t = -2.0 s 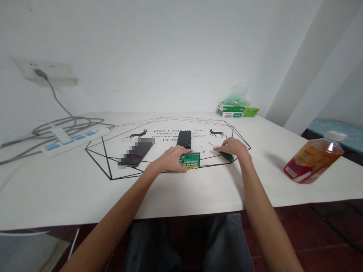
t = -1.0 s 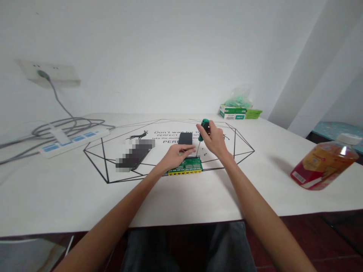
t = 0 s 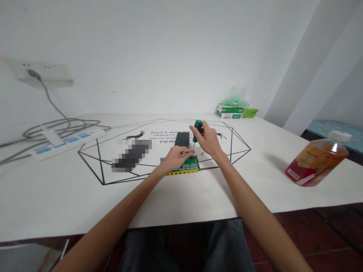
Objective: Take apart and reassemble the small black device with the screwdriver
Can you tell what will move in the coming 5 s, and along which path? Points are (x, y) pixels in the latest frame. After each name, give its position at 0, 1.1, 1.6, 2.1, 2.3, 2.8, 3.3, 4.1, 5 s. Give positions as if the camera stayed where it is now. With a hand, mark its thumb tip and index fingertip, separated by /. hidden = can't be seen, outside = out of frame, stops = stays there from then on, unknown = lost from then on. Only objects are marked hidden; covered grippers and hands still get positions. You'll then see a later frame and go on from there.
right hand: (191, 128)/(197, 132) (186, 135)/(190, 137) (183, 138)/(187, 138) (183, 138)/(186, 140) (183, 138)/(186, 140) (183, 136)/(187, 139) (183, 136)/(187, 140) (184, 136)/(186, 138) (184, 134)/(190, 143)

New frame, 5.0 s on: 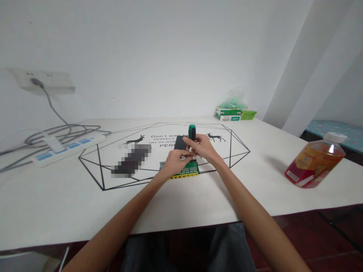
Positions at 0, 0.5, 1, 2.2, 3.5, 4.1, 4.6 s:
green and black screwdriver: (192, 137) (191, 137) (191, 137) (194, 137) (198, 136) (200, 135) (196, 136)
left hand: (192, 157)/(194, 158) (192, 157)/(194, 158) (192, 157)/(194, 158) (192, 158)/(195, 158) (189, 161)/(195, 159) (183, 155)/(187, 153) (178, 165)/(178, 163)
right hand: (183, 138)/(189, 146) (183, 138)/(189, 148) (182, 140)/(188, 148) (182, 140)/(188, 147) (188, 133)/(190, 143) (191, 130)/(192, 140) (186, 135)/(189, 140)

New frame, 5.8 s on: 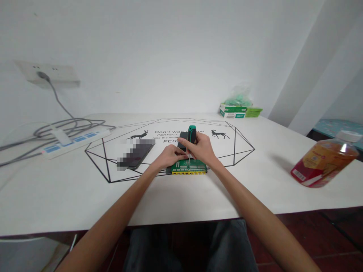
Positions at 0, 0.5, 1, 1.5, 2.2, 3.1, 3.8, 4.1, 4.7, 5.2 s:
left hand: (188, 158)/(187, 160) (188, 158)/(188, 160) (188, 157)/(188, 160) (188, 156)/(185, 160) (187, 156)/(186, 158) (192, 162)/(191, 161) stops
right hand: (178, 139)/(189, 146) (179, 139)/(189, 145) (179, 140)/(189, 146) (178, 145)/(187, 156) (181, 151)/(185, 148) (182, 145)/(186, 149) (181, 145)/(186, 152) (181, 145)/(187, 153) stops

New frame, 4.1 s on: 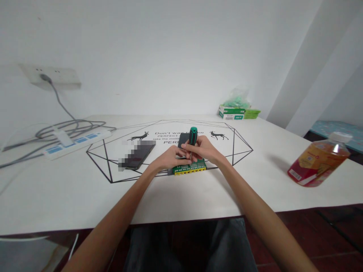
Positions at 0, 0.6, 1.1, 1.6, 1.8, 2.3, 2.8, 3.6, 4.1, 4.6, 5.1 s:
green and black screwdriver: (192, 139) (191, 139) (192, 139) (190, 139) (192, 139) (193, 139) (193, 139) (192, 139) (194, 137) (194, 137) (199, 133)
right hand: (182, 146)/(187, 154) (182, 144)/(188, 156) (182, 145)/(188, 155) (181, 146)/(189, 156) (181, 146)/(188, 156) (181, 146)/(188, 156) (181, 148)/(187, 155) (181, 146)/(188, 155) (183, 141)/(189, 150) (184, 138)/(191, 149) (189, 133)/(193, 144)

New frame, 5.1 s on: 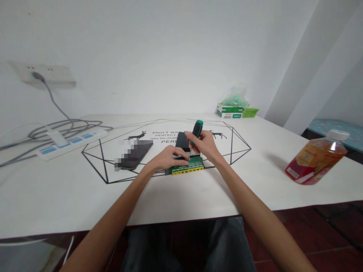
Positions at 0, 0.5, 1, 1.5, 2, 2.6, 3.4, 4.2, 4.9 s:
green and black screwdriver: (196, 132) (202, 130) (200, 131) (199, 131) (191, 135) (187, 137) (182, 135) (182, 136) (186, 136)
green circuit board with yellow ports in black base: (187, 165) (186, 165) (186, 165) (194, 168) stops
left hand: (189, 164)/(190, 162) (182, 152)/(184, 150) (182, 159)/(182, 160) (189, 159)/(190, 159) (181, 158)/(184, 156) (184, 160)/(186, 160) (184, 159)/(184, 158) (185, 159)/(184, 160) (186, 159)/(187, 161)
right hand: (186, 133)/(190, 143) (192, 127)/(195, 137) (190, 130)/(196, 141) (189, 130)/(195, 142) (180, 137)/(187, 149) (176, 141)/(184, 149) (177, 144)/(184, 144) (176, 147)/(180, 147) (177, 145)/(179, 148)

